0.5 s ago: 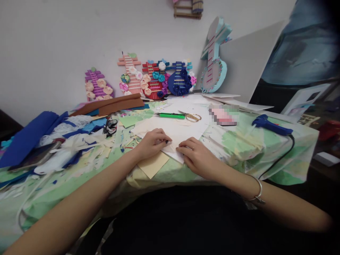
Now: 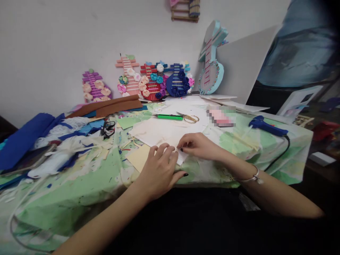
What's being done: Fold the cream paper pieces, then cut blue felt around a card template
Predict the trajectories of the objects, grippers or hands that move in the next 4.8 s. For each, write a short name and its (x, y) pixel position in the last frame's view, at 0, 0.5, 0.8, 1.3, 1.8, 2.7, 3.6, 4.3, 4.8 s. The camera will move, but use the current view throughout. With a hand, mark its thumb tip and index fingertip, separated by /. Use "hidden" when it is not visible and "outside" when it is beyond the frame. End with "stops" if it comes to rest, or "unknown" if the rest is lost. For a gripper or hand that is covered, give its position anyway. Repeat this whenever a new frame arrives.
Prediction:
left hand: (186, 172)/(181, 156) (183, 177)/(179, 156) (182, 176)/(179, 157) (184, 174)/(179, 157) (169, 156)/(170, 152) (169, 149)/(169, 150) (169, 150)/(168, 150) (168, 150)/(169, 149) (166, 151)/(170, 151)
right hand: (183, 149)/(177, 151) (179, 147)/(179, 144) (180, 144)/(180, 140) (180, 143)/(181, 140) (184, 146)/(177, 147) (188, 155)/(177, 156) stops

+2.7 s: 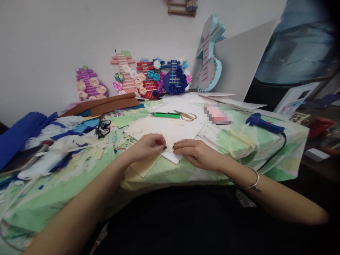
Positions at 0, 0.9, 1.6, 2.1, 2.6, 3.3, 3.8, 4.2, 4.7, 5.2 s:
right hand: (184, 153)/(173, 155) (184, 154)/(173, 155) (185, 153)/(173, 155) (185, 155)/(173, 155) (184, 155)/(174, 158) (185, 155)/(172, 156) (186, 156)/(175, 160) (188, 157)/(176, 160) (188, 159)/(174, 159) (186, 160)/(172, 160)

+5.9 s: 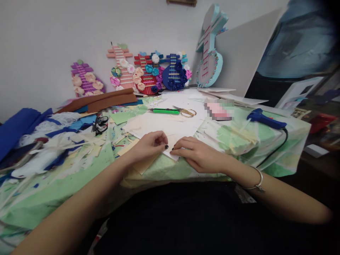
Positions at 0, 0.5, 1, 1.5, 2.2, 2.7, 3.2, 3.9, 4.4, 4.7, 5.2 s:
cream paper piece: (171, 140) (170, 141) (168, 141) (170, 137) (168, 135) (169, 134) (168, 134) (165, 132) (155, 117) (155, 118) (160, 113)
left hand: (168, 147)/(168, 146) (168, 149)/(167, 144) (159, 145)/(162, 141) (171, 156)/(177, 146) (164, 159)/(173, 145) (160, 157)/(168, 142) (162, 158)/(170, 145) (158, 128)/(155, 120) (150, 116)/(144, 108) (150, 117)/(137, 112) (153, 123)/(154, 118)
right hand: (186, 156)/(171, 156) (185, 156)/(172, 157) (184, 156)/(172, 156) (186, 148)/(177, 145) (185, 146)/(177, 145) (184, 146)/(178, 145) (181, 146)/(177, 146) (178, 136)/(177, 138) (172, 124)/(163, 109) (167, 123)/(164, 118) (172, 119)/(171, 115)

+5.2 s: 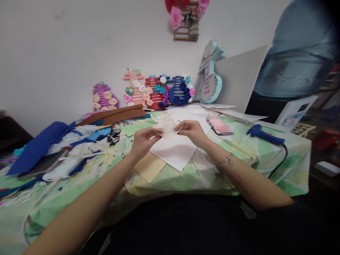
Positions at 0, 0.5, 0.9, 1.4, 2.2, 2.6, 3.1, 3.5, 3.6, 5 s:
left hand: (161, 137)/(162, 133) (161, 133)/(159, 130) (162, 134)/(160, 130) (161, 133)/(159, 130) (163, 132)/(160, 130) (162, 131)/(158, 131) (162, 132)/(152, 122) (163, 134)/(155, 124) stops
right hand: (177, 133)/(177, 130) (176, 133)/(175, 129) (177, 132)/(176, 129) (175, 132)/(175, 129) (176, 128)/(178, 127) (175, 128)/(178, 127) (173, 131)/(180, 117) (173, 133)/(177, 117) (173, 133)/(177, 118) (175, 136)/(175, 122)

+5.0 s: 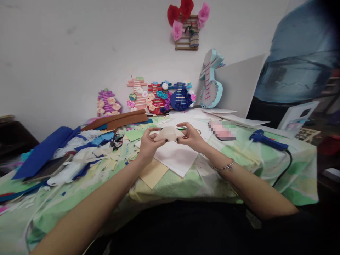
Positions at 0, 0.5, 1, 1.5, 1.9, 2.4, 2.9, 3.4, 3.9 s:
cream paper piece: (169, 134) (170, 137) (170, 136) (172, 136) (171, 137) (171, 135) (170, 135) (175, 142) (176, 149)
left hand: (169, 140)/(160, 130) (172, 144)/(164, 131) (169, 144)/(161, 129) (171, 145)/(163, 130) (170, 145)/(162, 131) (167, 144)/(161, 130) (168, 142)/(160, 129) (169, 148)/(165, 132) (171, 154)/(171, 136)
right hand: (177, 141)/(177, 128) (173, 144)/(174, 131) (175, 143)/(175, 133) (175, 143)/(174, 134) (176, 143)/(175, 135) (178, 142)/(176, 132) (179, 142)/(177, 130) (182, 132)/(178, 129) (175, 145)/(172, 142)

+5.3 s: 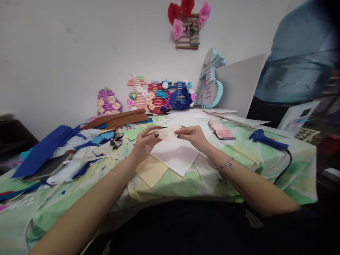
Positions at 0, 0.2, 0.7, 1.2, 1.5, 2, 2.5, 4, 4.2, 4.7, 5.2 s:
left hand: (160, 136)/(162, 128) (165, 141)/(164, 131) (165, 137)/(163, 134) (165, 137)/(163, 133) (166, 137)/(164, 135) (166, 136)/(163, 135) (166, 136)/(157, 132) (171, 142)/(163, 131) (172, 143)/(166, 132) (172, 145)/(165, 134) (168, 143)/(161, 133)
right hand: (177, 137)/(175, 132) (178, 136)/(176, 131) (177, 136)/(175, 131) (177, 135)/(176, 133) (177, 134)/(177, 134) (177, 133)/(179, 133) (176, 134)/(181, 121) (173, 142)/(174, 136) (174, 143)/(174, 136) (174, 145)/(173, 137) (176, 143)/(175, 136)

